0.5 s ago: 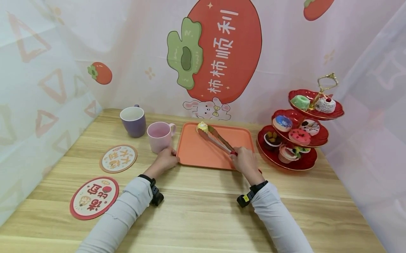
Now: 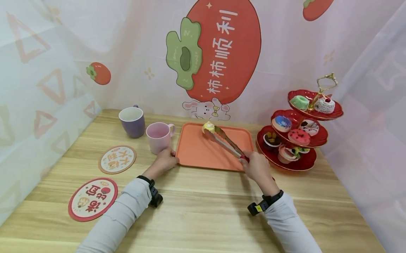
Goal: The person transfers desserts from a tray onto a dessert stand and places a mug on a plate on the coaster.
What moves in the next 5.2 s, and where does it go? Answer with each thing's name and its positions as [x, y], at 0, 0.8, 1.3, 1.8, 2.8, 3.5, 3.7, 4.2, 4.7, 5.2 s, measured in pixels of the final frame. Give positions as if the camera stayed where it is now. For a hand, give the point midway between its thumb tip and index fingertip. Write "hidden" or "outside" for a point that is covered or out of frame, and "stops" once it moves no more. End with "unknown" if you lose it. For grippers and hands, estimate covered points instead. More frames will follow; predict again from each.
yellow cream cake: [208, 129] [220, 131] [231, 130] [250, 123] [296, 101] [323, 100] [325, 102] [325, 103] [320, 107] [319, 107]
metal tongs with red handles: [232, 148] [248, 153] [262, 155] [286, 151] [334, 140] [363, 138] [364, 139] [363, 139] [363, 138] [362, 135]
right hand: [237, 158] [258, 164] [276, 166] [302, 166] [357, 158] [378, 159] [381, 160] [379, 159] [387, 159] [385, 153]

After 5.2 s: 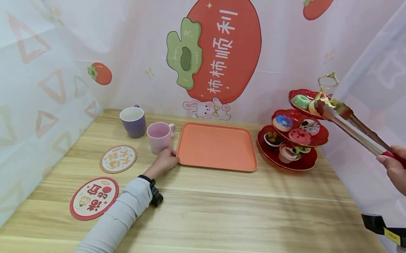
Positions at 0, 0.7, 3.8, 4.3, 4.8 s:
metal tongs with red handles: [363, 134] [364, 133] [367, 131] [366, 127] [366, 123]

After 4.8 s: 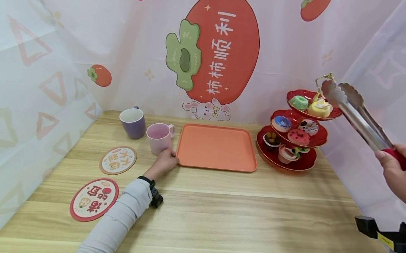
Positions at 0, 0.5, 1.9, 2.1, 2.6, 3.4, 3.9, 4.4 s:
metal tongs with red handles: [363, 124] [327, 128] [252, 150] [247, 149] [239, 150] [229, 151] stops
right hand: [389, 148] [344, 153] [264, 161] [259, 160] [246, 160] [236, 162] [237, 161] [239, 157]

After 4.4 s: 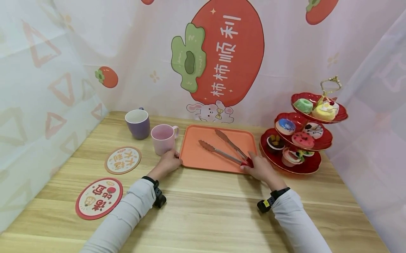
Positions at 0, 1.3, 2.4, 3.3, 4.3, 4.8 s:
left hand: [176, 160] [189, 181] [180, 190] [115, 187] [100, 186] [97, 184]
right hand: [242, 159] [240, 182] [239, 196] [237, 200] [236, 202] unknown

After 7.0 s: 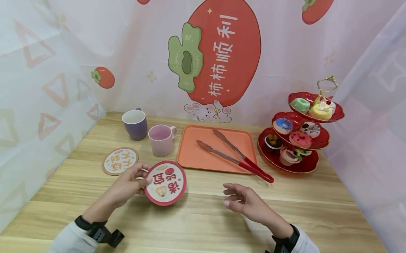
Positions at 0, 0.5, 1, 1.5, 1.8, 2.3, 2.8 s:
red-rimmed round coaster: [165, 183] [190, 191] [205, 198] [206, 200] [215, 196] [244, 189] [261, 187]
left hand: [148, 175] [173, 185] [186, 193] [188, 196] [185, 196] [176, 197] [170, 192]
right hand: [222, 195] [217, 193] [216, 195] [218, 198] [227, 193] [255, 189] [273, 189]

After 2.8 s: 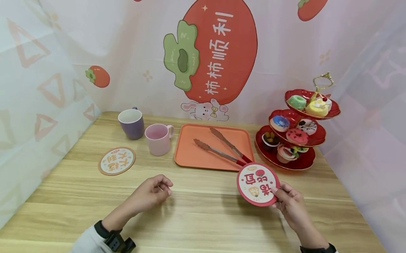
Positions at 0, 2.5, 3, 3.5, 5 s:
red-rimmed round coaster: [258, 184] [320, 195] [320, 195] hidden [319, 195]
left hand: [168, 191] [158, 188] [157, 187] [155, 183] [148, 151]
right hand: [270, 186] [334, 202] [335, 202] unknown

